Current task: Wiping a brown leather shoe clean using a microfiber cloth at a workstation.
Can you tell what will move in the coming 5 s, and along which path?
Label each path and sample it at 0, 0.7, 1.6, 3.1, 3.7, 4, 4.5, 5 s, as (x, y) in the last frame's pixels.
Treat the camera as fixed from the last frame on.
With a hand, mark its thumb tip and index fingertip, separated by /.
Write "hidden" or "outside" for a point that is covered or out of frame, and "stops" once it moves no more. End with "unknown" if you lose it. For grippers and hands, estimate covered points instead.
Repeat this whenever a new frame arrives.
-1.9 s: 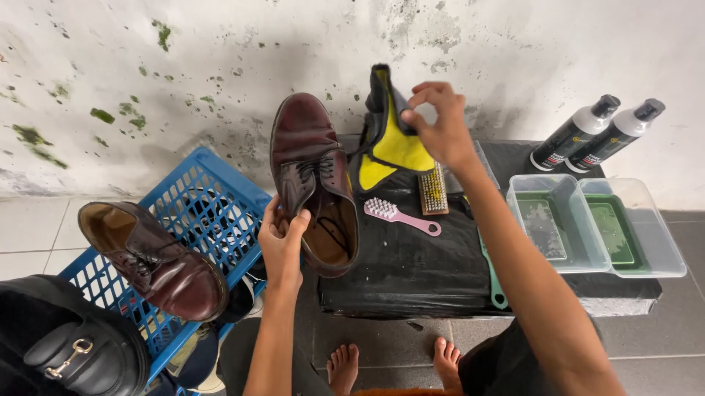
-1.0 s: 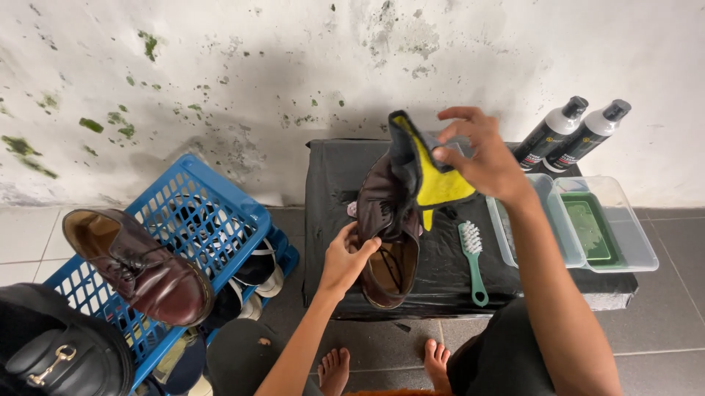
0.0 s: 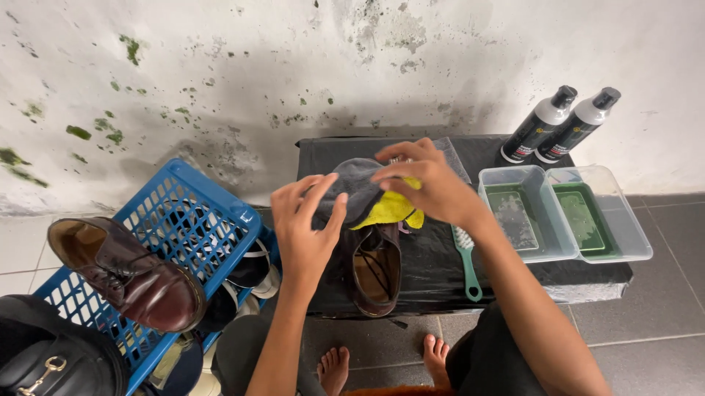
yellow and grey microfiber cloth: (374, 192) (377, 181) (363, 178) (380, 181) (385, 186) (383, 186) (394, 199) (380, 181)
left hand: (340, 196)/(336, 174) (358, 188)/(356, 188) (374, 198)/(366, 198) (363, 227)/(361, 208) (371, 225)/(380, 215) (371, 226)/(379, 216) (371, 222)/(379, 219) (362, 215)/(373, 214)
right hand: (381, 184)/(374, 185) (392, 223)/(389, 214) (372, 191)/(370, 169) (368, 197)/(371, 164) (397, 189)/(382, 172) (381, 196)/(382, 164) (393, 205)/(390, 199) (384, 191)/(381, 181)

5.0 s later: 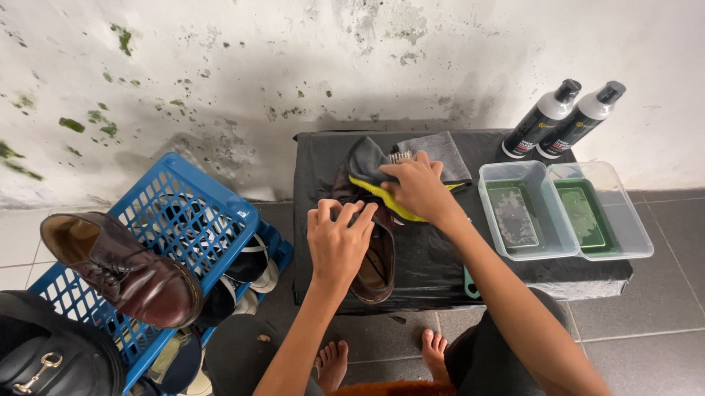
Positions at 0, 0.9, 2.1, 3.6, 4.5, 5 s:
yellow and grey microfiber cloth: (380, 176) (408, 146) (358, 168) (365, 163) (383, 196) (366, 160)
left hand: (362, 210)/(373, 210) (359, 218)/(355, 218) (359, 220)/(350, 208) (340, 215)/(340, 206) (344, 216)/(340, 205) (350, 220)/(347, 207)
right hand: (384, 186)/(381, 176) (408, 141)/(409, 125) (354, 173)/(354, 168) (361, 172)/(377, 163) (375, 191)/(396, 188) (372, 171)/(378, 157)

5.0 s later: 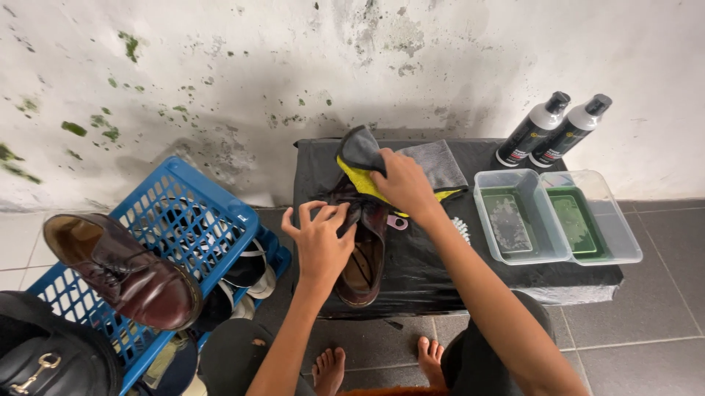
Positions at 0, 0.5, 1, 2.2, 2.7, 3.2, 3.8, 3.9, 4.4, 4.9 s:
yellow and grey microfiber cloth: (366, 165) (345, 175) (357, 182) (354, 177) (362, 167) (372, 181) (370, 192) (371, 195) (370, 177) (345, 172)
left hand: (350, 223)/(347, 210) (348, 221)/(344, 210) (354, 221)/(333, 212) (347, 216)/(339, 211) (342, 213)/(337, 214) (337, 213)/(329, 213) (342, 217)/(334, 215) (341, 217)/(333, 214) (350, 216)/(343, 214) (350, 216)/(343, 214)
right hand: (371, 176)/(377, 162) (349, 174)/(340, 160) (331, 190)/(326, 194) (350, 185)/(332, 168) (359, 170)/(356, 149) (367, 177)/(378, 186) (345, 197)/(374, 182) (350, 196)/(375, 200) (353, 186)/(371, 158) (341, 186)/(332, 163)

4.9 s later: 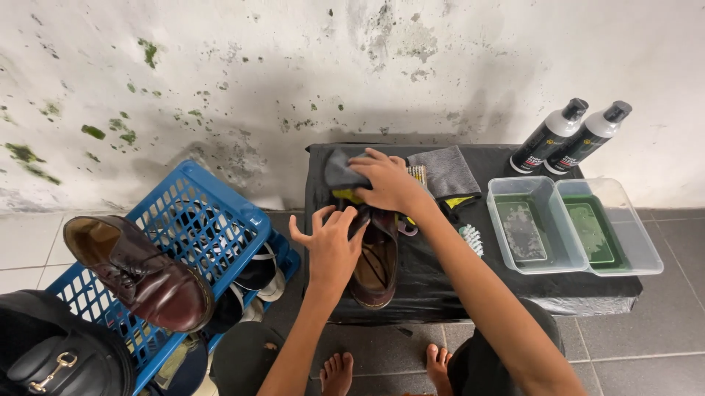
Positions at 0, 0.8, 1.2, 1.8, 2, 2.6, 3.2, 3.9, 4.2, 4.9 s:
brown leather lace-up shoe: (371, 229) (373, 230) (373, 229) (376, 229) (375, 229) (372, 228) (369, 228) (367, 229) (367, 227) (350, 214)
yellow and grey microfiber cloth: (358, 178) (367, 186) (370, 187) (372, 187) (375, 179) (372, 182) (395, 205) (394, 218) (393, 211) (392, 177)
left hand: (363, 223)/(355, 220) (363, 219)/(352, 217) (366, 220)/(356, 214) (364, 219)/(357, 220) (358, 217)/(352, 218) (359, 219)/(357, 214) (359, 221)/(355, 209) (355, 217)/(350, 207) (354, 218)/(351, 209) (305, 206)/(313, 206)
right hand: (354, 192)/(345, 168) (337, 191)/(337, 190) (341, 193)/(341, 193) (342, 195)/(343, 197) (356, 174)/(353, 172) (372, 192)/(353, 178) (391, 202)/(382, 179) (389, 234)/(386, 185) (399, 227)/(381, 180) (379, 178)/(387, 144)

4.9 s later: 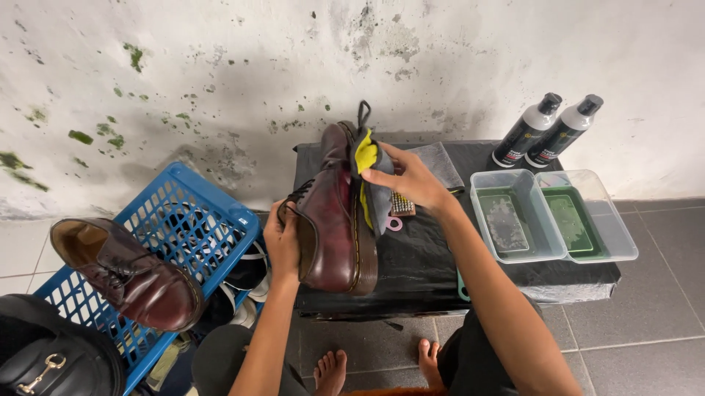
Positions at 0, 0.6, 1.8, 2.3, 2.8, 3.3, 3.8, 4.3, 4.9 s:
brown leather lace-up shoe: (334, 211) (329, 208) (335, 209) (348, 213) (311, 198) (348, 207) (352, 215) stops
yellow and grey microfiber cloth: (371, 174) (367, 176) (377, 175) (395, 172) (361, 195) (394, 180) (399, 190) (398, 184) (389, 186)
left hand: (289, 205)/(298, 204) (285, 206)/(296, 207) (303, 211)/(314, 205) (309, 210)/(321, 210) (283, 206)/(300, 201) (305, 202)/(318, 202) (324, 203)/(334, 204) (319, 225)/(331, 198) (353, 222)/(334, 202)
right hand: (358, 175)/(366, 142) (368, 169)/(367, 184) (363, 175)/(357, 165) (386, 138)/(374, 153) (347, 189)/(336, 186) (380, 146)/(372, 140) (376, 169)/(379, 141) (366, 173)/(404, 141) (358, 164)/(403, 143)

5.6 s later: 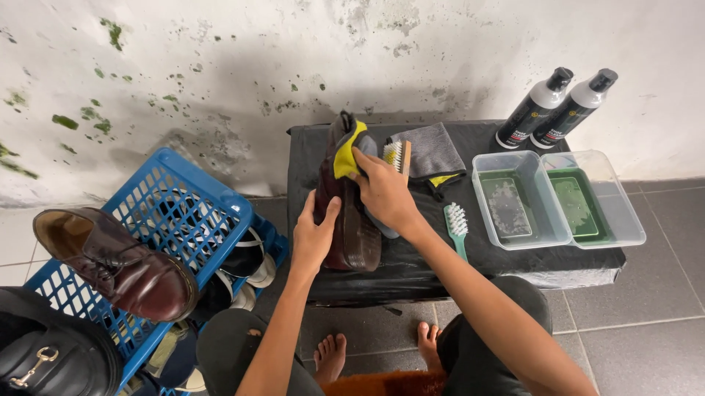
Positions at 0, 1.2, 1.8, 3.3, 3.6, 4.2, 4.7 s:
yellow and grey microfiber cloth: (358, 163) (336, 193) (346, 159) (361, 175) (356, 163) (329, 177) (358, 156)
left hand: (338, 194)/(315, 191) (322, 198)/(312, 193) (326, 194)/(311, 192) (332, 195)/(312, 192) stops
right hand: (352, 170)/(353, 147) (357, 202)/(344, 201) (357, 180)/(344, 157) (376, 180)/(367, 170) (355, 177)/(351, 155) (362, 198)/(348, 180) (382, 180)/(374, 148)

